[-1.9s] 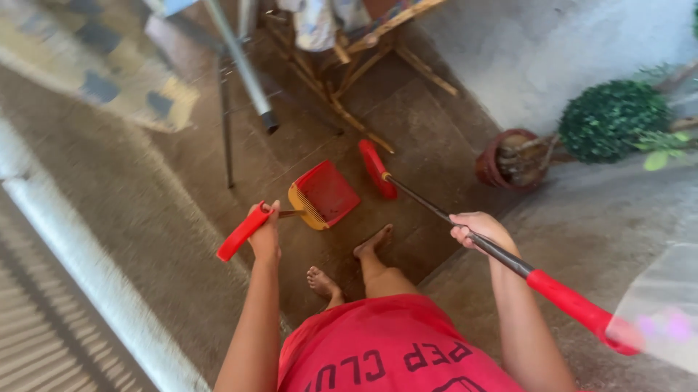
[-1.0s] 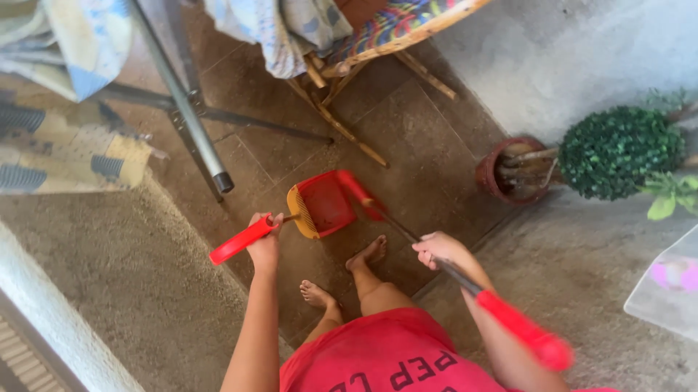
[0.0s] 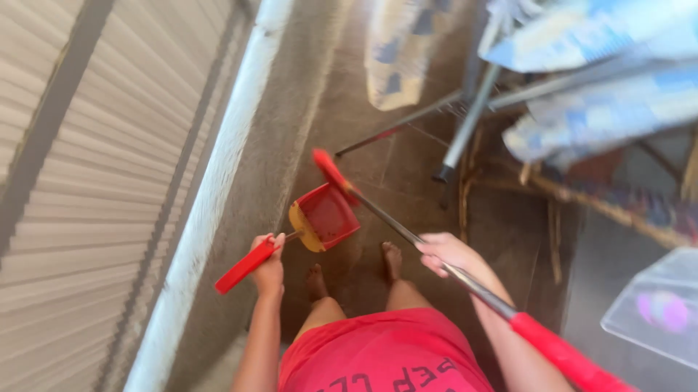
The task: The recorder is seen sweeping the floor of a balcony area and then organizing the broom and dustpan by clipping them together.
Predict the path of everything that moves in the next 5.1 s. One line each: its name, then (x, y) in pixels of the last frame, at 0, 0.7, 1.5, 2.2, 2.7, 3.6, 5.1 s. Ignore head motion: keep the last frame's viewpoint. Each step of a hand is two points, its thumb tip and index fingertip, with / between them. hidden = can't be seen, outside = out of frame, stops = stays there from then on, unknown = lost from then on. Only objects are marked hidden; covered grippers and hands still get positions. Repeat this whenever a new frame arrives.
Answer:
red broom with metal pole: (420, 244) (368, 183) (362, 265) (329, 332) (331, 356) (389, 333) (424, 349)
red and yellow long-handled dustpan: (308, 226) (315, 316) outside outside outside outside outside
left hand: (281, 234)/(274, 241) (308, 367)/(308, 374) outside outside outside outside outside
right hand: (418, 246)/(419, 251) (348, 176)/(349, 181) (355, 278)/(360, 271) (313, 345)/(313, 340) (334, 357)/(336, 347) (396, 348)/(393, 337) (427, 360)/(422, 351)

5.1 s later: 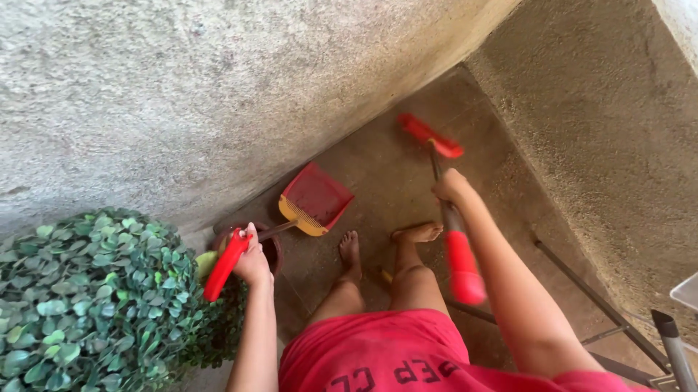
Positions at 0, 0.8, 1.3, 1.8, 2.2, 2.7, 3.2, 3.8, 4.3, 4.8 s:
red broom with metal pole: (445, 194) (422, 210) (401, 236) (389, 237) (441, 234) (550, 274) (620, 280) outside outside outside
red and yellow long-handled dustpan: (303, 215) (295, 221) (294, 224) (290, 227) (318, 214) (469, 192) (621, 174) outside outside outside
left hand: (251, 224)/(246, 235) (251, 231)/(249, 235) (252, 230)/(249, 235) (250, 229)/(248, 237) (276, 204)/(272, 214) (455, 170)/(445, 174) (629, 160)/(628, 154) outside outside outside
right hand: (435, 189)/(441, 191) (411, 202)/(417, 204) (384, 236)/(398, 241) (379, 233)/(382, 236) (425, 222)/(426, 231) (540, 250)/(541, 265) (635, 267)/(625, 269) outside outside outside

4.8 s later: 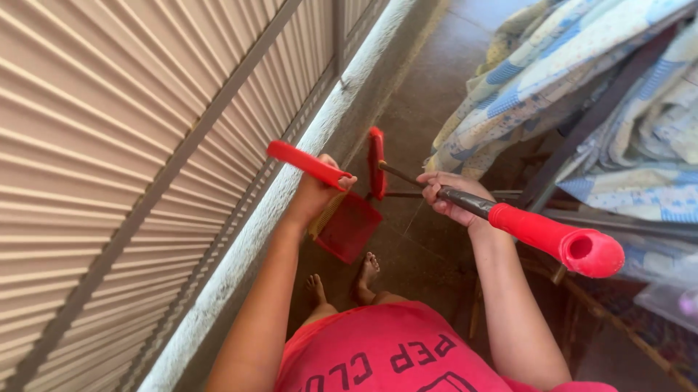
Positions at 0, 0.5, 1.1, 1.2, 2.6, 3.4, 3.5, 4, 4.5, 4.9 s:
red broom with metal pole: (438, 191) (438, 172) (501, 64) (511, 46) outside outside outside outside outside outside
red and yellow long-handled dustpan: (336, 218) (334, 204) (396, 126) (407, 116) (452, 5) outside outside outside outside outside
left hand: (354, 177)/(335, 178) (401, 140)/(393, 129) (476, 39)/(492, 9) (495, 26)/outside outside outside outside outside outside outside
right hand: (433, 177)/(424, 178) (432, 156)/(426, 159) (491, 53)/(484, 59) (499, 35)/(491, 43) outside outside outside outside outside outside

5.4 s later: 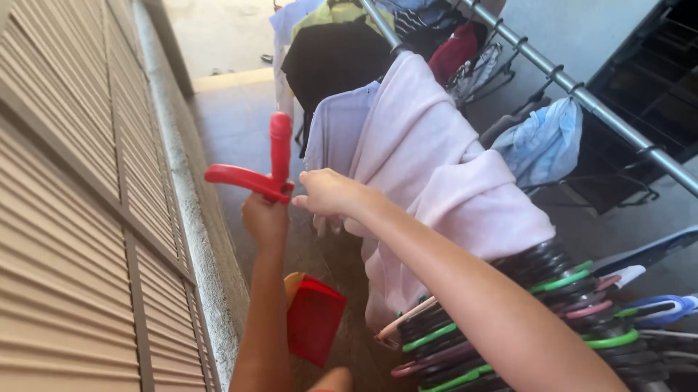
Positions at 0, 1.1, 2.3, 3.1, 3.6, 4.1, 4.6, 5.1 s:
red broom with metal pole: (279, 183) (244, 88) outside outside outside outside outside outside
red and yellow long-handled dustpan: (301, 299) (237, 114) outside outside outside outside (174, 13) (174, 11)
left hand: (291, 185)/(276, 179) (241, 78)/(240, 73) outside outside outside outside (165, 7)/(161, 11) (165, 7)/(160, 12)
right hand: (294, 203)/(310, 194) (232, 72)/(234, 81) outside outside outside outside outside outside

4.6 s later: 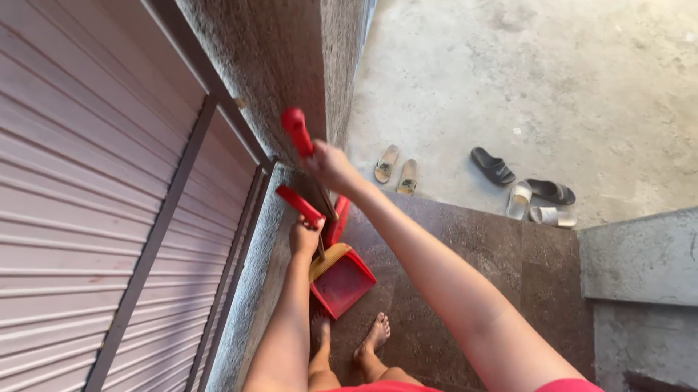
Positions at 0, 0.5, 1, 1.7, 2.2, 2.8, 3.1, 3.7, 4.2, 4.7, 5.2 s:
red broom with metal pole: (318, 180) (302, 164) (302, 164) (302, 164) hidden hidden hidden hidden hidden hidden hidden
red and yellow long-handled dustpan: (330, 262) (334, 262) (344, 273) (339, 277) stops
left hand: (326, 220)/(316, 220) (326, 226)/(314, 222) (345, 246)/(346, 258) (683, 387)/(668, 373) outside outside outside outside outside outside outside
right hand: (301, 164)/(306, 157) (319, 183)/(327, 167) (377, 225)/(388, 209) outside outside outside outside outside outside outside outside

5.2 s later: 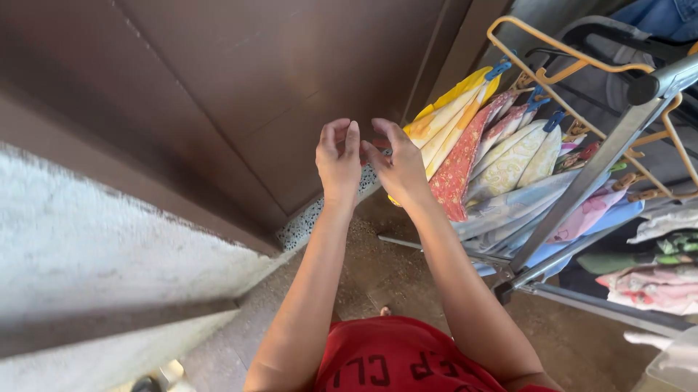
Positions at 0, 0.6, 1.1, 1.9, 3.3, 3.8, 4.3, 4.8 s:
metal drying rack with laundry: (589, 185) (589, 185) (589, 185) (637, 237) outside outside outside outside
left hand: (354, 126)/(350, 124) (393, 117)/(392, 114) (517, 184)/(516, 182) (574, 206)/(570, 202) (645, 282)/(646, 277) (655, 277)/(652, 276) (628, 295)/(611, 267) (667, 347)/(656, 333)
right hand: (364, 147)/(377, 120) (395, 138)/(416, 120) (516, 212)/(546, 203) (631, 298)/(622, 294) outside outside outside (673, 391)/(669, 388)

